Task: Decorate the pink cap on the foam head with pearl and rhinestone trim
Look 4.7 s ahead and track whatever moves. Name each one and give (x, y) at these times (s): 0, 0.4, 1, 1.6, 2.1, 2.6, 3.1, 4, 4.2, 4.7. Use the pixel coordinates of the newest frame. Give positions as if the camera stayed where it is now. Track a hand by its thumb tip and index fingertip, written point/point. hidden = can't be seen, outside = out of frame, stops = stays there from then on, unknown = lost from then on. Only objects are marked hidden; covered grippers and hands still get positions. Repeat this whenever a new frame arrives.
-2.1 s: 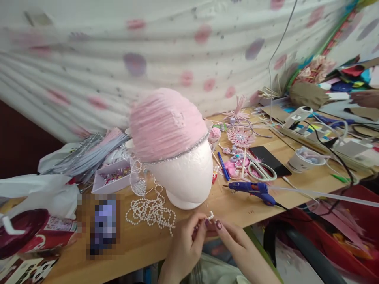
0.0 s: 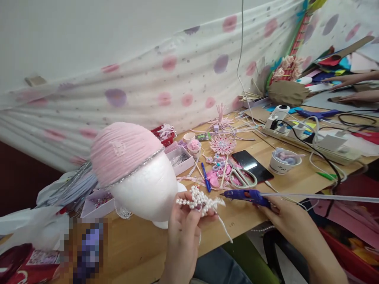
white pearl bead string: (200, 202) (206, 178) (219, 200) (147, 237) (130, 176) (138, 174) (136, 173) (137, 173) (135, 174) (114, 180)
foam head with pink cap: (137, 174) (137, 174) (137, 174) (137, 174) (137, 174) (137, 174) (137, 174) (137, 174) (137, 174) (123, 182)
blue hot glue gun: (249, 196) (255, 193) (243, 189) stops
left hand: (197, 203)/(190, 198) (201, 168)/(195, 163) (261, 240)/(261, 219) (123, 209)/(139, 229) (113, 187)/(107, 186) (111, 189)/(112, 186) (106, 187)/(106, 181) (112, 183)/(109, 182) (110, 181)/(108, 183) (86, 190)/(100, 179)
right hand: (258, 204)/(252, 198) (266, 201)/(261, 195) (281, 241)/(278, 233) (128, 201)/(133, 199) (137, 149)/(164, 158) (154, 149)/(170, 155) (148, 145)/(166, 151) (146, 144)/(170, 147) (142, 147)/(168, 151) (137, 163)/(144, 174)

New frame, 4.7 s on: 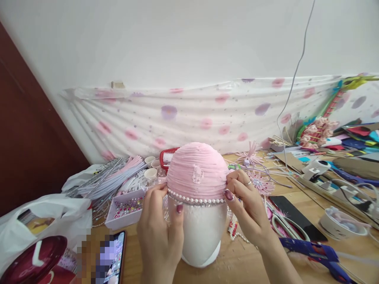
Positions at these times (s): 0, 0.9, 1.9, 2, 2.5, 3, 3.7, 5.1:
white pearl bead string: (198, 200) (206, 204) (203, 205) (202, 206) (204, 203) (196, 201) (208, 203) (187, 208)
foam head with pink cap: (198, 204) (197, 205) (199, 204) (199, 203) (200, 201) (197, 199) (196, 198) (177, 200)
left hand: (176, 205)/(173, 192) (183, 188)/(167, 180) (185, 197)/(164, 166) (185, 205)/(171, 176) (190, 214)/(184, 193) (203, 193)/(162, 166) (195, 188)/(170, 166) (170, 190)/(155, 167)
right hand: (227, 191)/(233, 205) (224, 198)/(229, 206) (221, 201)/(226, 210) (221, 201)/(227, 210) (223, 201)/(228, 208) (218, 202)/(221, 208) (226, 195)/(227, 201) (213, 203)/(214, 207)

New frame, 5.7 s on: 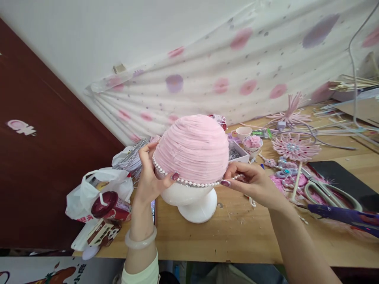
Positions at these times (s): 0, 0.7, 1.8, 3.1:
white pearl bead string: (195, 185) (189, 174) (189, 136) (185, 136)
foam head with pink cap: (192, 167) (182, 165) (180, 156) (182, 157)
left hand: (178, 172)/(156, 145) (161, 154)/(156, 135) (156, 128)/(157, 130) (163, 130)/(157, 131)
right hand: (220, 181)/(228, 184) (217, 168)/(220, 168) (207, 140)/(201, 137) (191, 153)/(189, 132)

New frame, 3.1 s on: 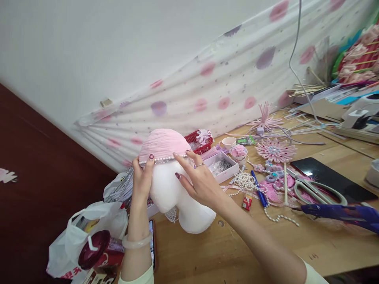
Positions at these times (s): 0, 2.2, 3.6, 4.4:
white pearl bead string: (172, 158) (176, 167) (192, 184) (202, 186)
foam head with pink cap: (173, 178) (172, 182) (182, 184) (193, 195)
left hand: (150, 155)/(145, 156) (143, 165)/(142, 160) (169, 181)/(149, 165) (180, 190)/(167, 185)
right hand: (180, 174)/(174, 154) (201, 162)/(192, 163) (222, 173)/(216, 173) (217, 193)/(216, 196)

